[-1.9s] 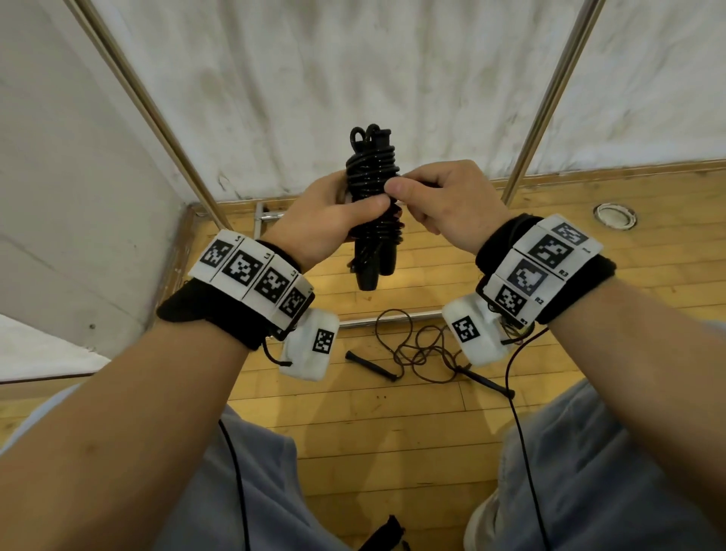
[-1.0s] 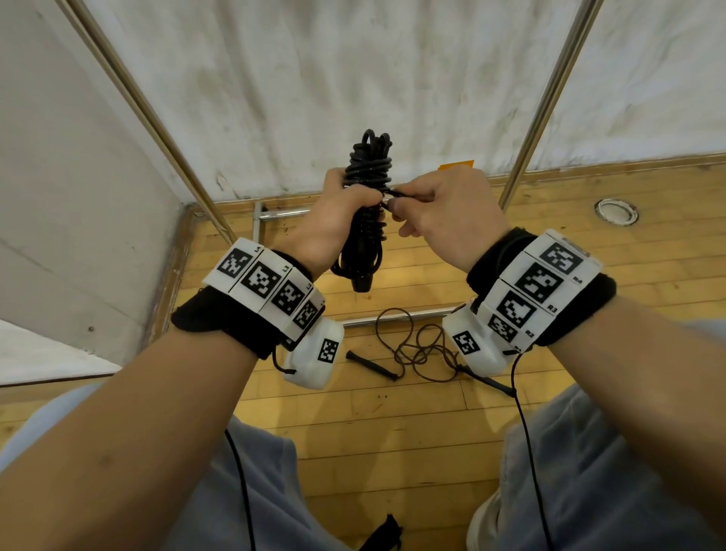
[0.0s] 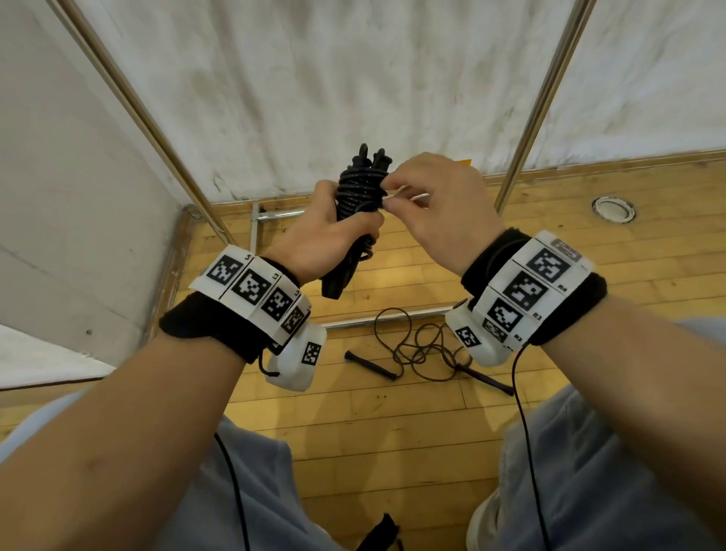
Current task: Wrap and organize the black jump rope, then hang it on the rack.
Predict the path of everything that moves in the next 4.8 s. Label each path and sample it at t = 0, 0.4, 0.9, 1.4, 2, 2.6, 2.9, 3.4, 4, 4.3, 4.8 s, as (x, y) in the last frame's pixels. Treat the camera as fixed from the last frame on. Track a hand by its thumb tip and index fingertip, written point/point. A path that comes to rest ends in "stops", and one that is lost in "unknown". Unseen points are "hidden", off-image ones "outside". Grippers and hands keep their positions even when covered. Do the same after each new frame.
left hand: (379, 215)/(358, 196) (380, 220)/(377, 205) (371, 201)/(381, 203) (375, 221)/(384, 203) (369, 199)/(371, 184) (353, 170)/(360, 178) (354, 175)/(361, 180) (364, 188)/(361, 185) (387, 225)/(374, 198) (376, 228)/(367, 204) (373, 227)/(369, 205)
right hand: (385, 195)/(379, 185) (380, 197)/(380, 201) (383, 203)/(375, 198) (385, 216)/(394, 219) (372, 206)/(375, 176) (380, 197)/(377, 206) (385, 200)/(382, 221) (377, 202)/(372, 213) (382, 193)/(372, 198) (377, 201)/(375, 209) (382, 216)/(379, 213)

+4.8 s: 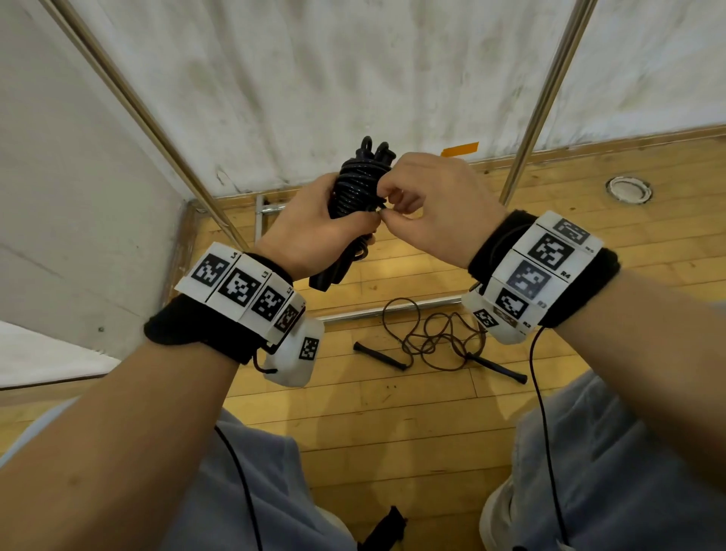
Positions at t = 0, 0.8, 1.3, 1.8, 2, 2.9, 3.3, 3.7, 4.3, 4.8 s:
black jump rope, thick cord: (355, 209) (369, 203) (368, 204) (375, 203) (377, 202) (376, 204) (378, 205) (366, 188) (378, 192) (379, 197)
left hand: (378, 217)/(374, 194) (381, 208)/(388, 193) (378, 205)/(375, 184) (374, 165)/(390, 187) (379, 170)/(393, 188) (377, 182)/(386, 184) (379, 161)/(394, 185) (377, 173)/(370, 171) (391, 181)/(377, 177) (391, 179)/(383, 171)
right hand: (387, 206)/(384, 203) (399, 198)/(401, 202) (389, 203)/(393, 199) (384, 212)/(390, 197) (391, 202)/(395, 191) (395, 194)/(397, 176) (400, 189)/(407, 189) (390, 186)/(383, 190) (405, 190)/(412, 200) (413, 164)/(400, 175)

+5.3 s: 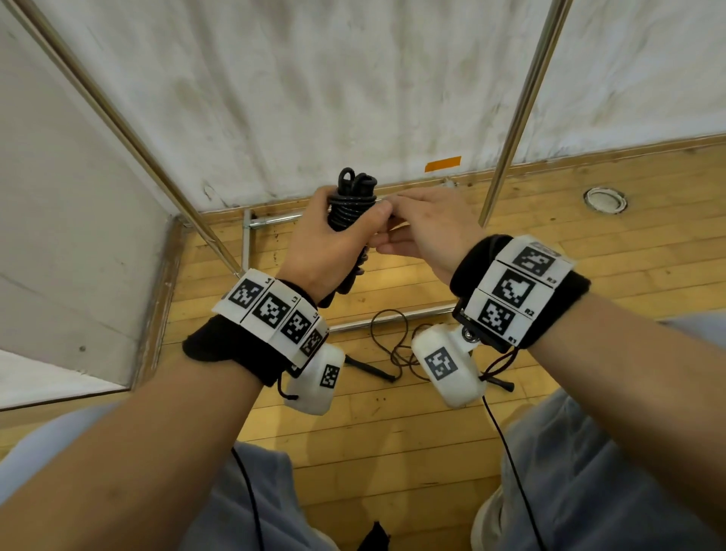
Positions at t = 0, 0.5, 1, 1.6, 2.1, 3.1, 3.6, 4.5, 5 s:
black jump rope, thick cord: (349, 222) (358, 226) (344, 235) (347, 237) (355, 233) (380, 181) outside hidden hidden
left hand: (382, 206)/(363, 193) (384, 210)/(369, 202) (382, 209)/(358, 205) (372, 227)/(364, 223) (384, 216)/(372, 207) (403, 93)/(403, 131) outside unknown
right hand: (386, 203)/(367, 212) (413, 183)/(400, 197) (384, 199)/(367, 206) (403, 184)/(391, 198) (392, 178)/(387, 208) (390, 97)/(381, 84) unknown

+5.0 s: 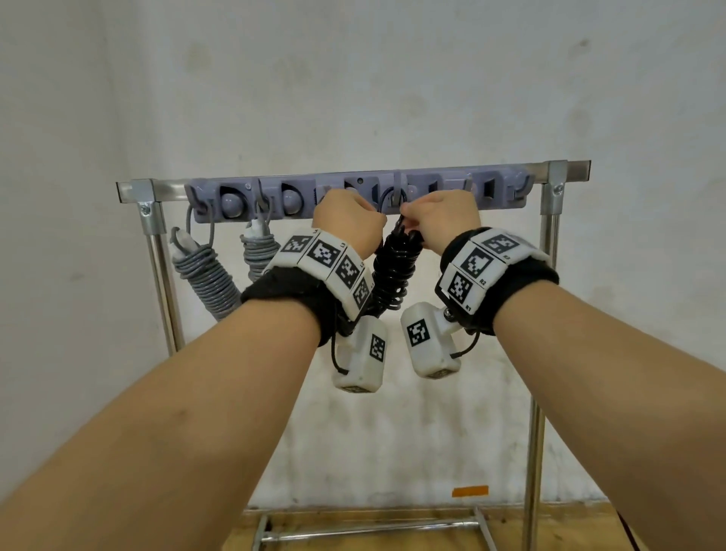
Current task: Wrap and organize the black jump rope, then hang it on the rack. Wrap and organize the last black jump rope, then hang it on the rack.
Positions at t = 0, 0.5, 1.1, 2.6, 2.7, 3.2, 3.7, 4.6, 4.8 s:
black jump rope, thick cord: (394, 265) (398, 281) hidden hidden hidden hidden hidden hidden hidden
left hand: (376, 219)/(384, 225) (373, 317)/(379, 307) outside outside outside outside outside outside outside
right hand: (403, 208)/(397, 217) (429, 294)/(455, 272) outside outside outside outside outside/(369, 550) outside outside

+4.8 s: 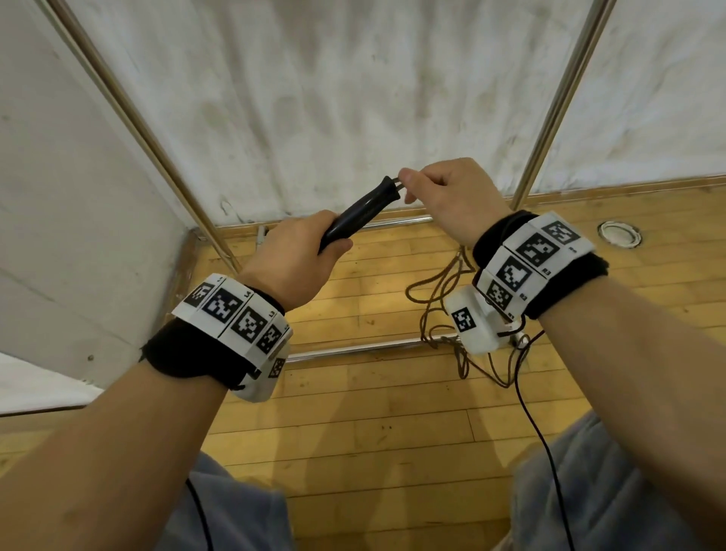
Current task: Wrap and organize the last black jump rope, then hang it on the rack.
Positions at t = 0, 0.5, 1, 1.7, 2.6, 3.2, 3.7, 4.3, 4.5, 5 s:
black jump rope, thin brownish cord: (356, 217) (350, 208) (307, 164) (294, 183) (289, 216) (374, 275) (370, 230) (326, 214) (326, 224) (321, 221)
left hand: (347, 234)/(345, 230) (350, 221)/(342, 227) (331, 169)/(329, 186) (312, 168)/(331, 179) (294, 222)/(282, 224) (365, 286)/(370, 276) (383, 239)/(370, 262) (334, 198)/(314, 233) (326, 242)/(317, 230) (325, 222)/(325, 226)
right hand: (402, 164)/(409, 204) (405, 156)/(422, 194) (391, 226)/(404, 228) (313, 275)/(332, 314) (356, 249)/(376, 270) (385, 214)/(383, 212) (393, 221)/(381, 228) (344, 267)/(347, 289) (350, 253)/(350, 277) (352, 258)/(354, 280)

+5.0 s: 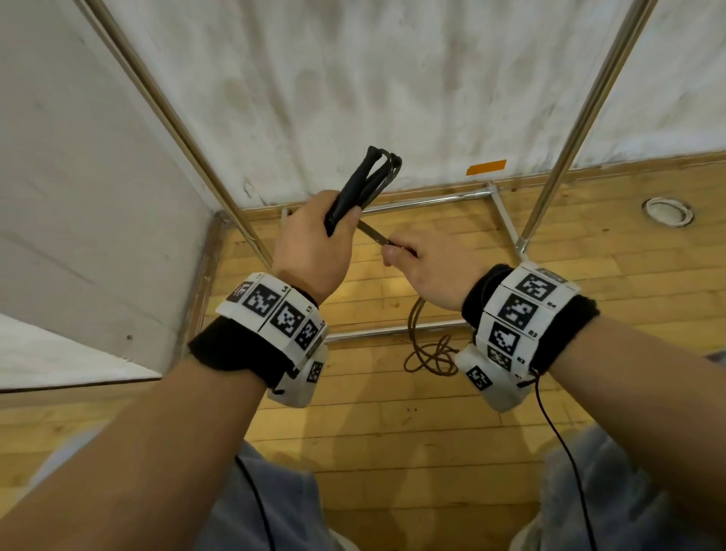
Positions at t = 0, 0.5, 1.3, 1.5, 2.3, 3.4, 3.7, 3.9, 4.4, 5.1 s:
black jump rope, thin brownish cord: (353, 202) (365, 216) (369, 232) (399, 260) (374, 192) (345, 206) (378, 243) (391, 256) (404, 261) (376, 201)
left hand: (354, 204)/(354, 208) (367, 211)/(345, 226) (350, 243)/(344, 237) (373, 269)/(376, 260) (373, 204)/(359, 184) (346, 207)/(335, 202) (373, 250)/(369, 244) (401, 280)/(383, 246) (399, 269)/(399, 268) (389, 198)/(364, 187)
right hand: (382, 241)/(384, 263) (379, 235)/(392, 267) (394, 196)/(408, 240) (420, 174)/(427, 213) (392, 225)/(394, 264) (387, 223)/(399, 260) (398, 214)/(410, 248) (393, 225)/(401, 249) (411, 200)/(442, 227) (384, 212)/(389, 259)

